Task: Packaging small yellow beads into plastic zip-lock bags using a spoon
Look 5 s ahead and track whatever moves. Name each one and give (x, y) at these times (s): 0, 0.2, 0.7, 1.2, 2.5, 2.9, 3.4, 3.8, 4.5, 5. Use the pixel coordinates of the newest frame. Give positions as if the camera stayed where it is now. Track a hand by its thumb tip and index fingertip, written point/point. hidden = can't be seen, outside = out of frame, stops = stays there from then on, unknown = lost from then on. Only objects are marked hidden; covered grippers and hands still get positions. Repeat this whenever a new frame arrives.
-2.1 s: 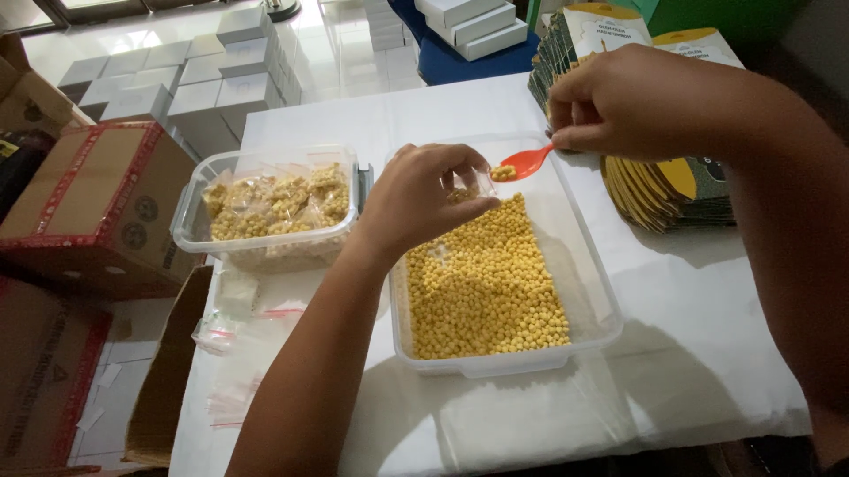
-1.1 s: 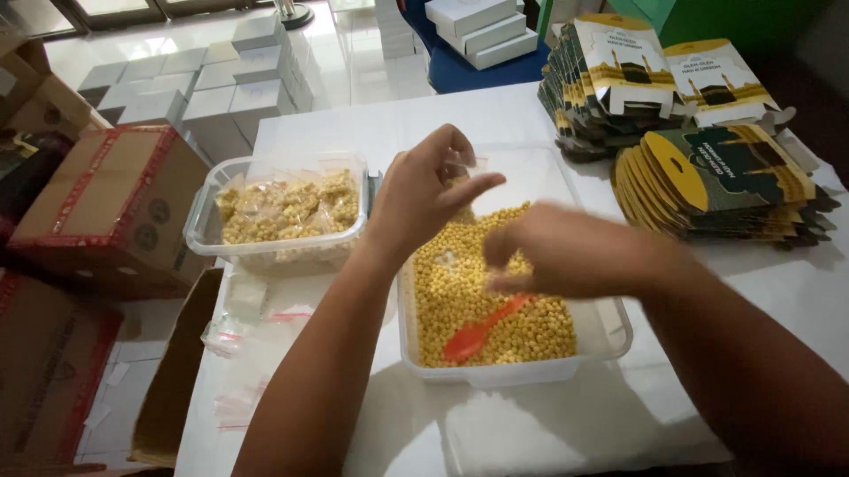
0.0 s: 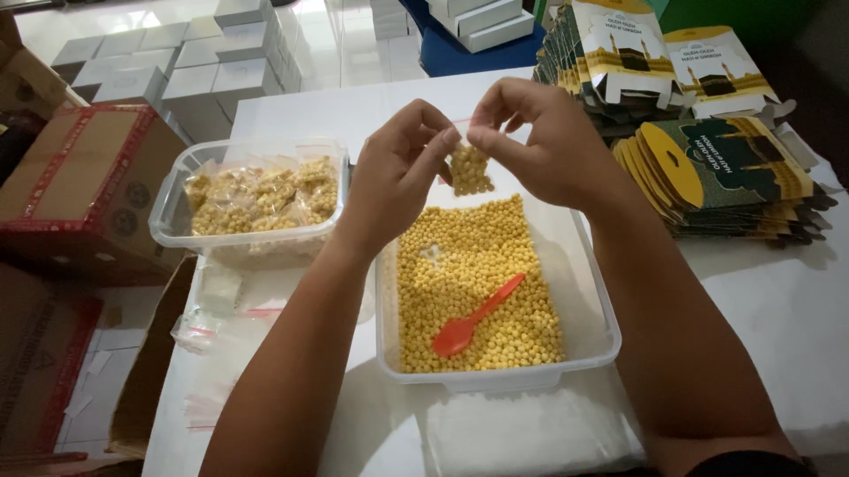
small clear zip-lock bag: (468, 162) (471, 161) (467, 174) (437, 140) hidden hidden hidden hidden hidden hidden
small clear zip-lock bag: hidden hidden hidden hidden hidden (203, 417) (205, 338) (450, 164) (452, 153) (461, 154)
left hand: (457, 131)/(451, 147) (458, 132)/(452, 150) (458, 145)/(455, 154) (450, 171)/(437, 121) (227, 256)/(227, 270) (211, 449)/(201, 444) (211, 334)/(215, 303) (434, 173)/(467, 110) (450, 152)/(424, 149) (466, 137)/(463, 172)
right hand: (470, 130)/(475, 134) (475, 130)/(481, 138) (473, 145)/(483, 152) (491, 101)/(497, 137) (468, 131)/(477, 164) (471, 127)/(486, 165) (470, 127)/(479, 155) (470, 222)/(461, 156) (463, 155)/(467, 160) (451, 161)/(454, 166)

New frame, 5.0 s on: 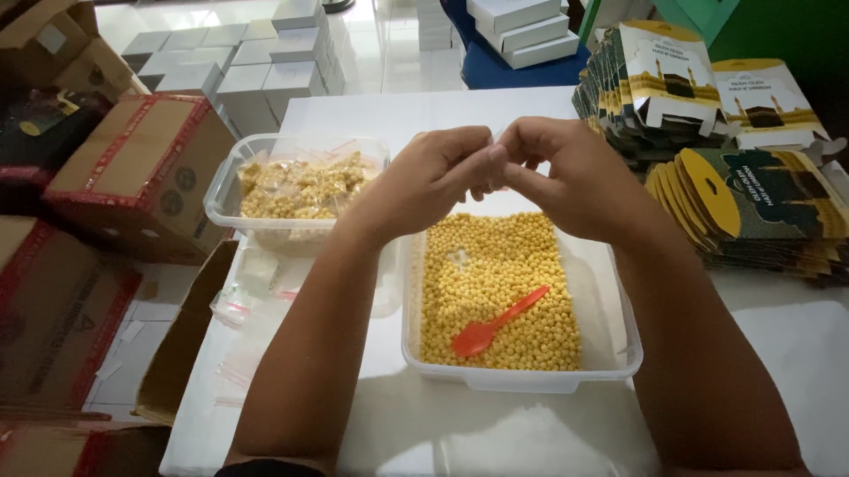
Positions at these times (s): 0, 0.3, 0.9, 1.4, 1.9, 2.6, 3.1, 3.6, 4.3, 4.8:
small clear zip-lock bag: (496, 162) (492, 163) (504, 161) (509, 160) (507, 153) (511, 159) (519, 168) (501, 164) (502, 161) (495, 158)
left hand: (503, 146)/(496, 180) (483, 144)/(495, 169) (500, 161)/(501, 167) (502, 170)/(496, 168) (504, 174)/(518, 123) (518, 172)/(533, 131) (512, 178)/(517, 157) (523, 183)/(523, 134) (521, 176)/(520, 131) (515, 173)/(507, 136)
right hand: (486, 168)/(489, 173) (484, 159)/(486, 165) (500, 162)/(510, 177) (522, 152)/(524, 172) (511, 149)/(514, 169) (519, 135)/(531, 166) (550, 155)/(552, 165) (528, 150)/(534, 159) (522, 147)/(532, 161) (505, 306)/(494, 299)

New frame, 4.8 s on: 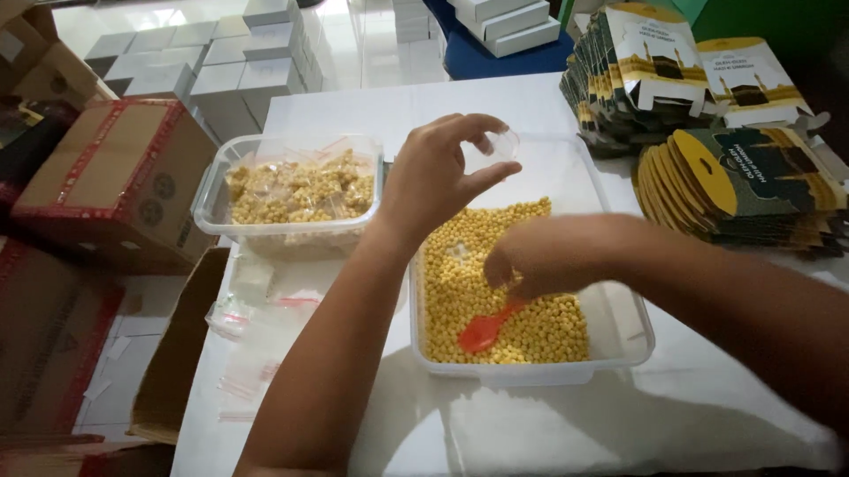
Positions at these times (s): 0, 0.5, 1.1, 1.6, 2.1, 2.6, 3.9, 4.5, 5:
red plastic spoon: (500, 318) (485, 258) (510, 273) (594, 153) (576, 147) (565, 196) (598, 151) (570, 166) (540, 245)
small clear zip-lock bag: (494, 148) (492, 156) (492, 154) (503, 174) (505, 180) (495, 154) (504, 169) (504, 182) (507, 158)
left hand: (515, 163)/(505, 125) (514, 173)/(504, 133) (513, 177)/(509, 131) (528, 202)/(519, 158) (531, 208)/(522, 168) (521, 172)/(506, 143) (530, 191)/(516, 159) (524, 206)/(520, 171) (519, 170)/(511, 140)
right hand: (510, 298)/(498, 292) (514, 253)/(520, 261) (520, 265)/(533, 274) (610, 152)/(626, 159) (606, 139)/(617, 146) (600, 184)/(610, 218) (631, 144)/(626, 147) (598, 157)/(596, 161) (560, 239)/(558, 243)

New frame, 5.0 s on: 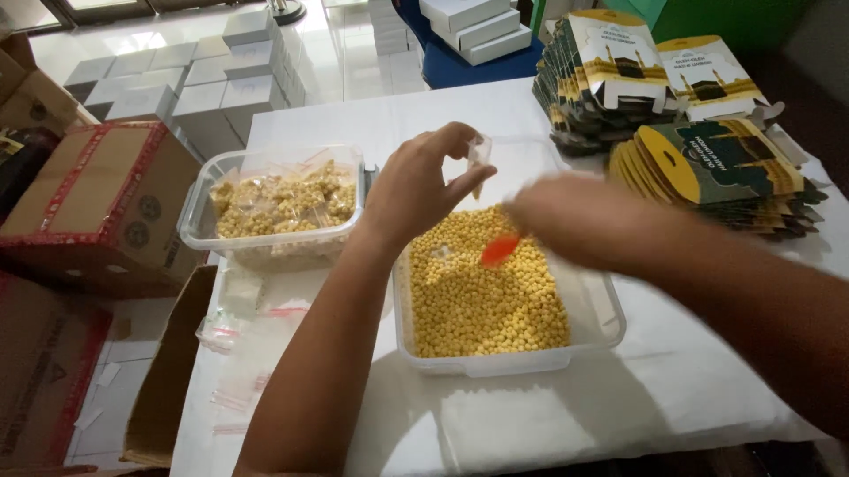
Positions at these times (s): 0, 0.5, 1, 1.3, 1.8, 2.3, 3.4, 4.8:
red plastic spoon: (512, 241) (491, 306) (548, 186) (552, 150) (546, 154) (552, 156) (502, 311) (502, 311)
small clear zip-lock bag: (478, 162) (474, 152) (470, 168) (475, 176) (476, 180) (474, 179) (454, 165) (458, 160)
left hand: (489, 172)/(480, 145) (490, 161)/(473, 131) (496, 178)/(485, 157) (499, 193)/(488, 162) (501, 198)/(490, 166) (499, 195)/(480, 170) (485, 150)/(456, 126) (455, 131)/(455, 139)
right hand: (532, 236)/(531, 240) (503, 290)/(502, 303) (571, 179)/(573, 187) (575, 145)/(575, 148) (568, 149)/(573, 152) (575, 153)/(576, 158) (458, 170)/(461, 172) (480, 134)/(484, 146)

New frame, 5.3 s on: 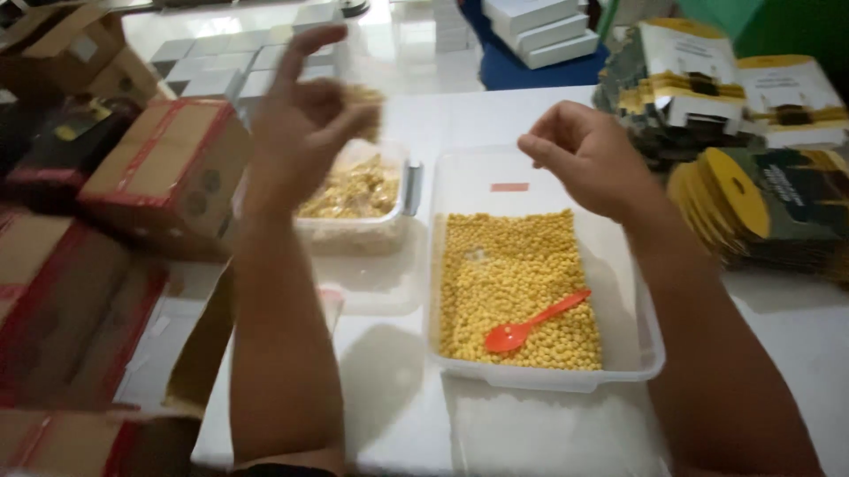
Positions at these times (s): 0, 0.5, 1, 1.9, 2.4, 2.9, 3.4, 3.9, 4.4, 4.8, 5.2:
small clear zip-lock bag: hidden hidden (250, 394) (514, 177) (510, 161) (526, 169) (520, 164) (535, 156) stops
left hand: (381, 111)/(347, 36) (293, 223)/(299, 186) (262, 414)/(259, 402) (527, 169)/(521, 173) (515, 168)/(516, 143) (533, 161)/(519, 194) (517, 150)/(512, 183) (529, 160)/(512, 178) (536, 191)/(543, 135) (549, 173)/(544, 144) (550, 168)/(546, 145)
right hand: (521, 142)/(532, 149) (522, 149)/(533, 162) (526, 145)/(538, 156) (530, 173)/(534, 174) (524, 177)/(522, 185) (515, 168)/(535, 184) (516, 165)/(521, 173) (543, 163)/(553, 177) (558, 157)/(575, 182) (528, 156)/(563, 180) (537, 152)/(563, 178)

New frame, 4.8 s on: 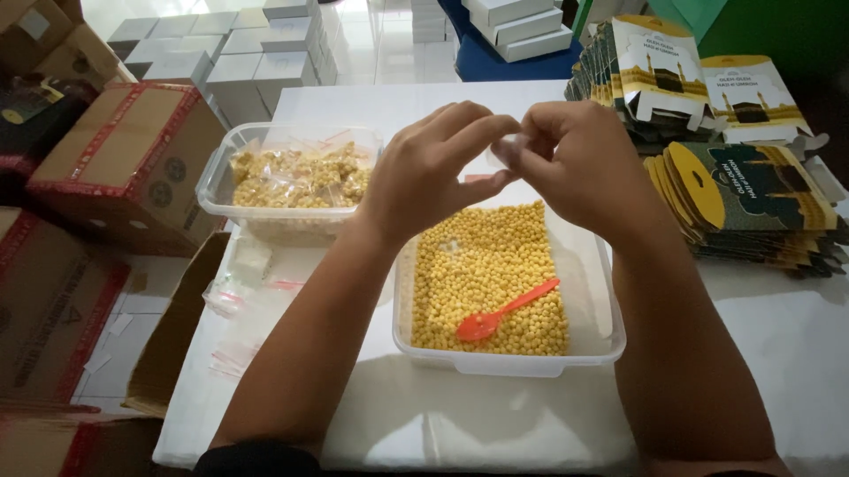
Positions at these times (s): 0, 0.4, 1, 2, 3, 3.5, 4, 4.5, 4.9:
red plastic spoon: (503, 311) (503, 311) (503, 311) (492, 270) (580, 169) (563, 162) (564, 156) (479, 313) (489, 295)
small clear zip-lock bag: (505, 151) (505, 152) (495, 144) (489, 145) (489, 173) (489, 178) (491, 178) (483, 131) (465, 129)
left hand: (516, 163)/(511, 134) (517, 159)/(513, 135) (511, 164)/(500, 128) (505, 159)/(496, 131) (517, 191)/(509, 162) (516, 199)/(511, 170) (515, 195)/(507, 175) (499, 134)/(496, 120) (472, 110)/(480, 109)
right hand: (496, 146)/(530, 171) (505, 142)/(530, 169) (529, 153)/(540, 163) (498, 258)/(506, 264) (606, 166)/(601, 171) (590, 154)/(593, 168) (602, 150)/(615, 170) (486, 290)/(497, 309) (504, 285)/(507, 296)

